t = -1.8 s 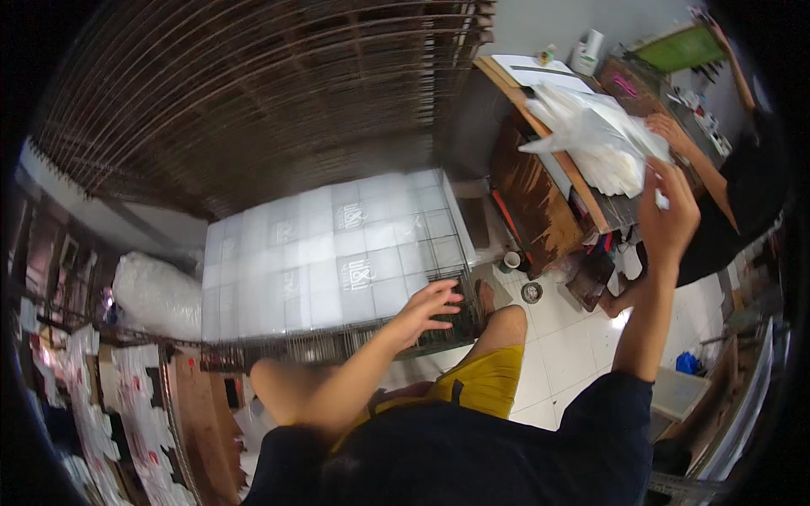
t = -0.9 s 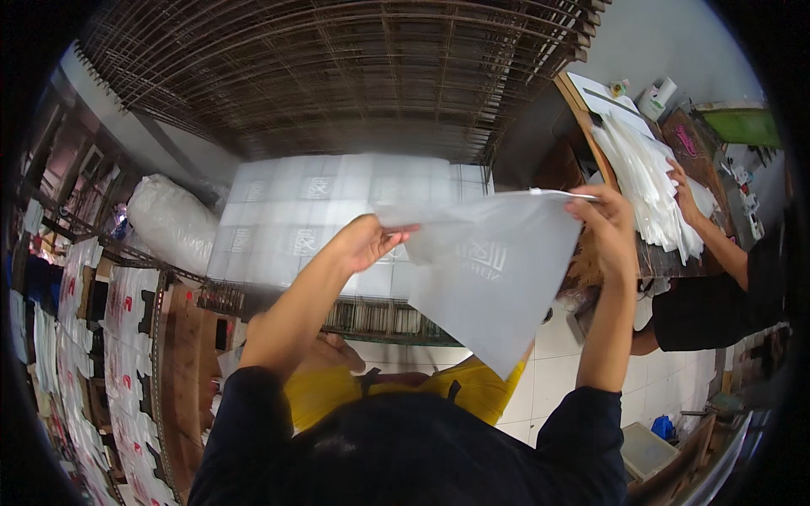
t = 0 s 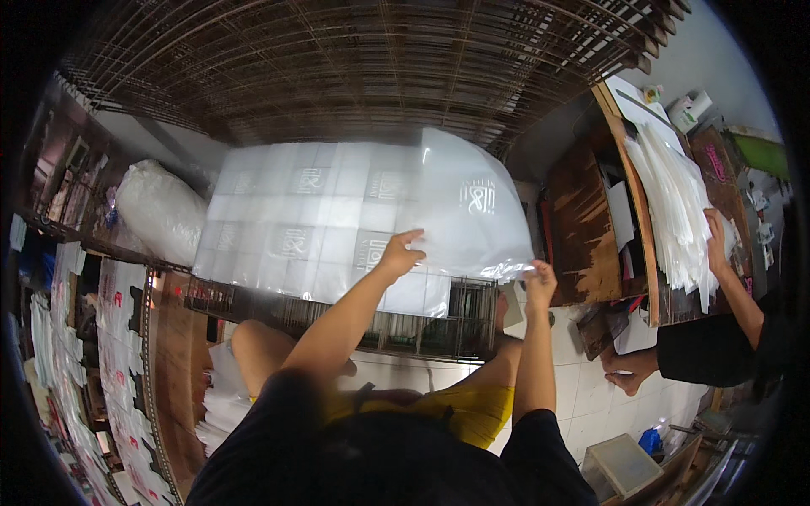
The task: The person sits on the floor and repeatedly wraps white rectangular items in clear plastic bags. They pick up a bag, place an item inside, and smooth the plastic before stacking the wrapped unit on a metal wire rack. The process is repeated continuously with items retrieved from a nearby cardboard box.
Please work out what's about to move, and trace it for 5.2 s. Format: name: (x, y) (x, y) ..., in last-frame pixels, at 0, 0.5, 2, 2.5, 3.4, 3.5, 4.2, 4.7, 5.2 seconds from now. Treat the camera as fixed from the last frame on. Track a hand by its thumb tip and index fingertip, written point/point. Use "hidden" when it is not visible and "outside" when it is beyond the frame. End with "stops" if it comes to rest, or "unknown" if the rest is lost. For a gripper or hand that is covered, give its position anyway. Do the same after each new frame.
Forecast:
frosted plastic bag with logo: (471, 209) (460, 221) (455, 216) (466, 215) stops
metal wire grid tray: hidden hidden hidden (369, 66) (329, 183) (327, 217) (350, 230) stops
left hand: (424, 253)/(424, 235) (413, 270)/(413, 257) (358, 321)/(352, 307) (350, 28)/outside (316, 253)/(291, 252) (330, 313)/(308, 309) (363, 352)/(352, 341) (374, 383)/(362, 344) (384, 374)/(373, 348)
right hand: (526, 273)/(530, 262) (507, 282)/(510, 271) (506, 278)/(512, 272) (528, 350)/(532, 344) (530, 356)/(533, 350) (532, 358)/(534, 352) (536, 356)/(538, 350) (534, 349)/(537, 343) (533, 347)/(536, 341)

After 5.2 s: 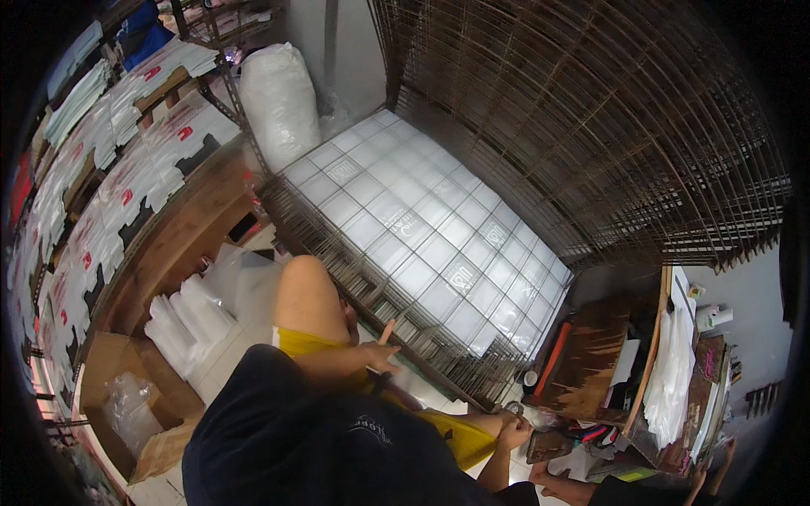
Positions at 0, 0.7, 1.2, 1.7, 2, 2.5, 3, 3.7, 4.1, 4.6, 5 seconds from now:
left hand: (398, 373)/(396, 347) (375, 367)/(379, 339) (384, 369)/(382, 343) (387, 371)/(385, 343) (373, 360)/(379, 336) (383, 369)/(383, 343) (394, 367)/(399, 341) (377, 364)/(385, 341) (393, 385)/(396, 364) (396, 393)/(394, 379) (402, 394)/(397, 379)
right hand: (517, 420)/(519, 418) (511, 420)/(515, 419) (510, 417)/(511, 416) (510, 417)/(512, 416) (510, 416)/(512, 415) (509, 418)/(511, 418) (506, 399)/(518, 402) (394, 396)/(400, 375) (421, 399)/(429, 380) (437, 424)/(449, 405) (444, 430)/(458, 410)

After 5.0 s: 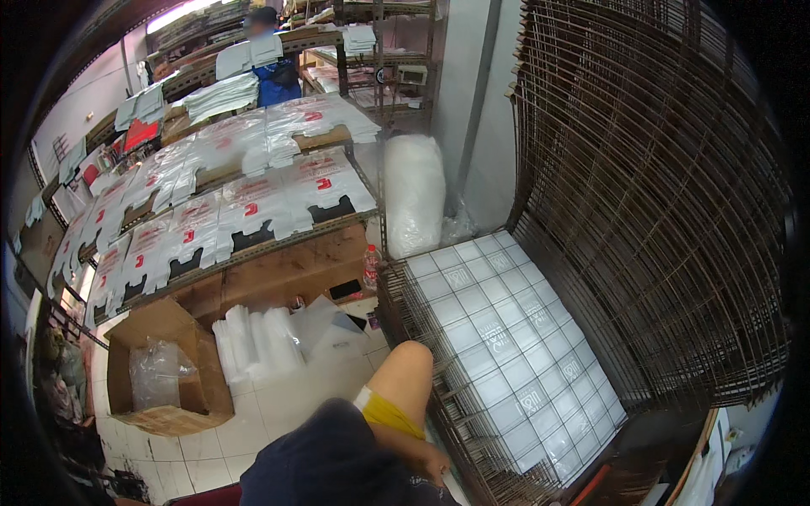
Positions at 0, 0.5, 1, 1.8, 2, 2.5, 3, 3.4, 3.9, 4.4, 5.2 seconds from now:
left hand: (437, 485)/(436, 471) (437, 481)/(444, 466) (435, 478)/(442, 465) (425, 459)/(425, 445) (426, 459)/(426, 445) (430, 464)/(429, 449) (425, 456)/(428, 456) stops

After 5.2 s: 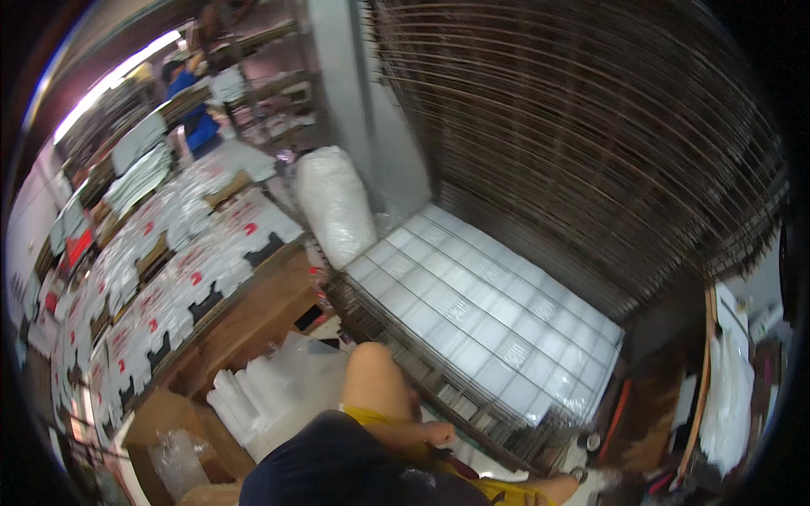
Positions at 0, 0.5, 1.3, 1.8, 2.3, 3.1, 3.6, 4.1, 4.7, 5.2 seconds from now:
left hand: (441, 442)/(441, 442) (427, 439)/(426, 435) (440, 456)/(433, 446) (430, 455)/(435, 439) (427, 450)/(439, 436) (434, 456)/(446, 440) (439, 459)/(449, 441) (438, 460)/(453, 448) (430, 457)/(434, 448) (427, 454)/(432, 449)

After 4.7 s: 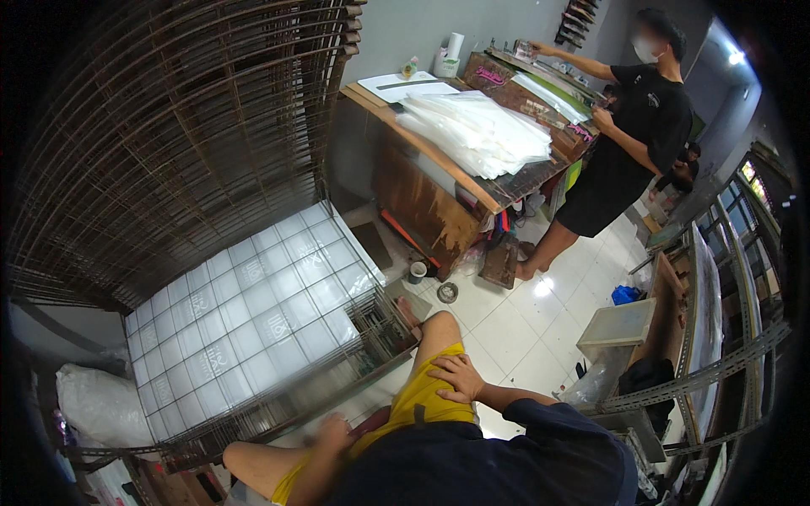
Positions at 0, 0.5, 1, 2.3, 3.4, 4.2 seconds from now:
frosted plastic bag with logo: hidden hidden hidden hidden (500, 109) (282, 382)
left hand: (358, 438)/(350, 431) (355, 438)/(352, 432) (353, 438)/(351, 433) (359, 431)/(351, 423) (351, 420)/(339, 412) (272, 405)/(351, 357)
right hand: (439, 394)/(431, 373) (439, 394)/(431, 373) (440, 394)/(431, 373) (453, 305)/(454, 291) (525, 71)/(531, 69) (417, 96)/(385, 50)

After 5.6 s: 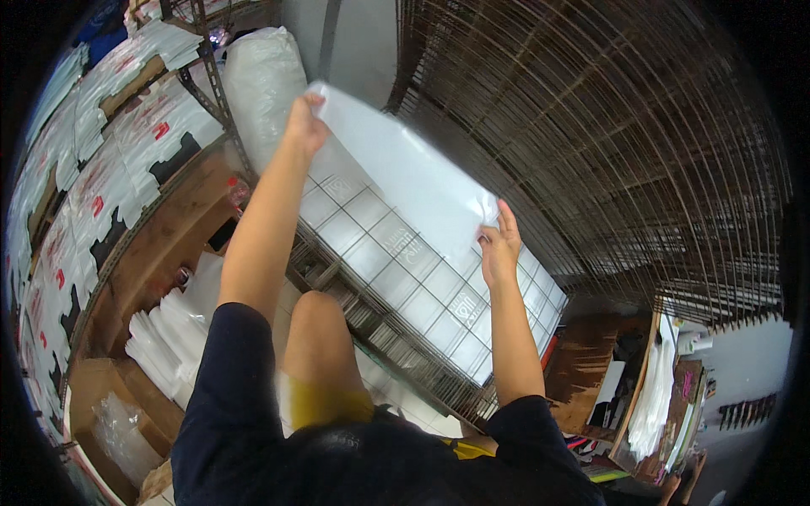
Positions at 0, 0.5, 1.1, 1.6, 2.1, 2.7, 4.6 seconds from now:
frosted plastic bag with logo: (411, 177) (369, 135) (384, 157) stops
left hand: (317, 99)/(326, 95) (341, 243)/(345, 251) (397, 223)/(392, 220) (399, 224)/(394, 222) (395, 221)/(389, 218) (391, 246)/(386, 238) (530, 406)/(523, 434)
right hand: (484, 231)/(497, 204) (411, 198)/(426, 179) (426, 199)/(436, 186) (425, 200)/(435, 189) (430, 219)/(444, 208) (591, 372)/(597, 370) (708, 433)/(716, 432)

